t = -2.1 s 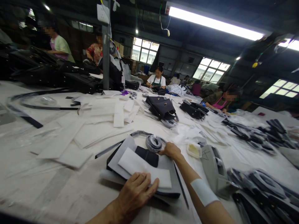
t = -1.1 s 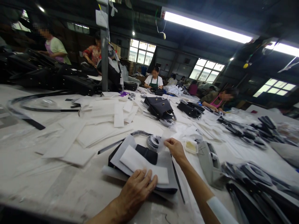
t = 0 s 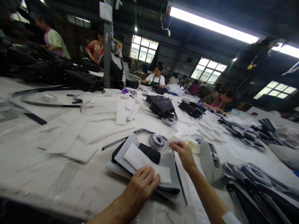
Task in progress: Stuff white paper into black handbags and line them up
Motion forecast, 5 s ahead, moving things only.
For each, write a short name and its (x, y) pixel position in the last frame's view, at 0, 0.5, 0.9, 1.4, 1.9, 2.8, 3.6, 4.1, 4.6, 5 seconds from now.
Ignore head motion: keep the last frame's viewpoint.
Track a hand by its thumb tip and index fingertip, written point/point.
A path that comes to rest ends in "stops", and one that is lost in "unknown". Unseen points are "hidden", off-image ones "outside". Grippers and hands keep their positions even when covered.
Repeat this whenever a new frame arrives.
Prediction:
translucent paper strip: (169, 146) (168, 163) (168, 165) (165, 182) (166, 204) (167, 172) (169, 197) (169, 178) (168, 177) (167, 176)
left hand: (156, 183)/(159, 176) (155, 184)/(161, 174) (155, 185)/(161, 177) (155, 185)/(162, 179) (158, 188)/(166, 180) (161, 202)/(168, 177) (156, 188)/(166, 180) (158, 188)/(166, 185) (163, 199)/(170, 183) (165, 202)/(168, 183)
right hand: (171, 143)/(169, 145) (166, 176)/(159, 174) (166, 178)/(162, 181) (165, 169)/(162, 164) outside (167, 172)/(168, 178) (177, 208)/(173, 207) (169, 174)/(169, 182) (166, 173)/(169, 173) (165, 172)/(167, 172)

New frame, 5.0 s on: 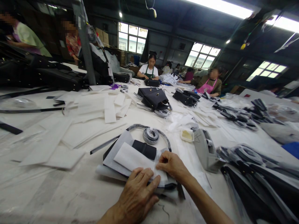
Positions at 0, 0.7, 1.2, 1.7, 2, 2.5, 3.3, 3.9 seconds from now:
translucent paper strip: (161, 170) (163, 171) (163, 169) (162, 171) (160, 170) (160, 174) (159, 170) (164, 178)
piece of clear tape: hidden hidden (221, 153) (217, 173) (162, 174) (159, 169) (156, 163) hidden
left hand: (159, 197)/(161, 178) (153, 186)/(162, 178) (153, 186)/(161, 177) (155, 190)/(161, 179) (157, 191)/(162, 179) (156, 189)/(161, 178) (157, 189)/(161, 179) (118, 170)/(124, 154)

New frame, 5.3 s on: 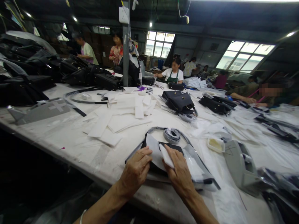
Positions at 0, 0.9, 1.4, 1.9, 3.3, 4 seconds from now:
white foam pad: (174, 161) (168, 165) (171, 165) (170, 165) (172, 161) (169, 161)
left hand: (147, 161)/(154, 161) (149, 168)/(157, 165) (149, 168)/(158, 163) (151, 176)/(155, 171) (155, 169)/(161, 162) (150, 166)/(159, 163)
right hand: (166, 161)/(164, 147) (164, 171)/(159, 161) (159, 177)/(160, 158) (155, 179)/(158, 161) (157, 173)/(161, 158) (182, 152)/(180, 145)

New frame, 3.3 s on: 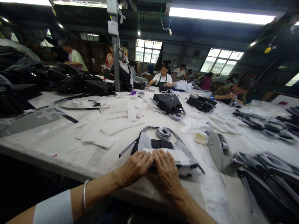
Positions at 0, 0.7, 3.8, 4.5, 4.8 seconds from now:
black handbag with paper wrap and coiled strap: (162, 153) (160, 151) (166, 152) stops
white foam pad: (163, 155) (160, 155) (170, 158) stops
left hand: (149, 163)/(154, 157) (143, 161)/(151, 158) (164, 167)/(168, 164) stops
right hand: (150, 167)/(153, 153) (170, 146)/(168, 139) (158, 139)/(160, 140) (160, 136)/(162, 134) (154, 138)/(160, 139)

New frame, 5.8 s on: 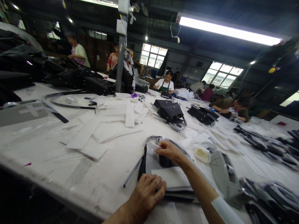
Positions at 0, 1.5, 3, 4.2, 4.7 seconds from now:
black handbag with paper wrap and coiled strap: (168, 171) (173, 167) (165, 170) (162, 171) (163, 172)
white foam pad: (172, 178) (174, 161) (167, 173) (163, 174) (165, 175)
translucent paper strip: (154, 147) (154, 160) (153, 175) (144, 176) (144, 177)
left hand: (162, 191)/(167, 185) (149, 175)/(159, 163) (146, 180)/(153, 178) (140, 179)/(146, 177) (140, 180)/(148, 175)
right hand: (155, 153)/(158, 151) (166, 201)/(165, 208) (154, 153)/(152, 155) (145, 220)/(133, 212) (134, 205)/(129, 208)

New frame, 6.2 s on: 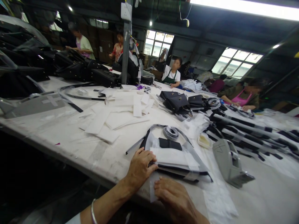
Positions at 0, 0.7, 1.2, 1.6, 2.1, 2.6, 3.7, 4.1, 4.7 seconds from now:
translucent paper strip: (154, 182) (155, 158) (155, 156) (154, 151) (157, 151) (156, 150) (155, 152) stops
piece of clear tape: hidden hidden hidden hidden hidden hidden (174, 158) (154, 154) (155, 152)
left hand: (156, 164)/(156, 161) (150, 169)/(158, 162) (151, 166)/(154, 153) (157, 168)/(163, 160) (154, 165)/(161, 159) (149, 165)/(159, 160) (155, 169)/(160, 161) stops
right hand: (160, 196)/(153, 197) (157, 154)/(157, 157) (156, 152)/(156, 155) (156, 152)/(157, 154) (193, 141)/(192, 140) (243, 163)/(244, 170) (179, 160)/(181, 163) (158, 155)/(155, 153) (155, 147)/(152, 128)

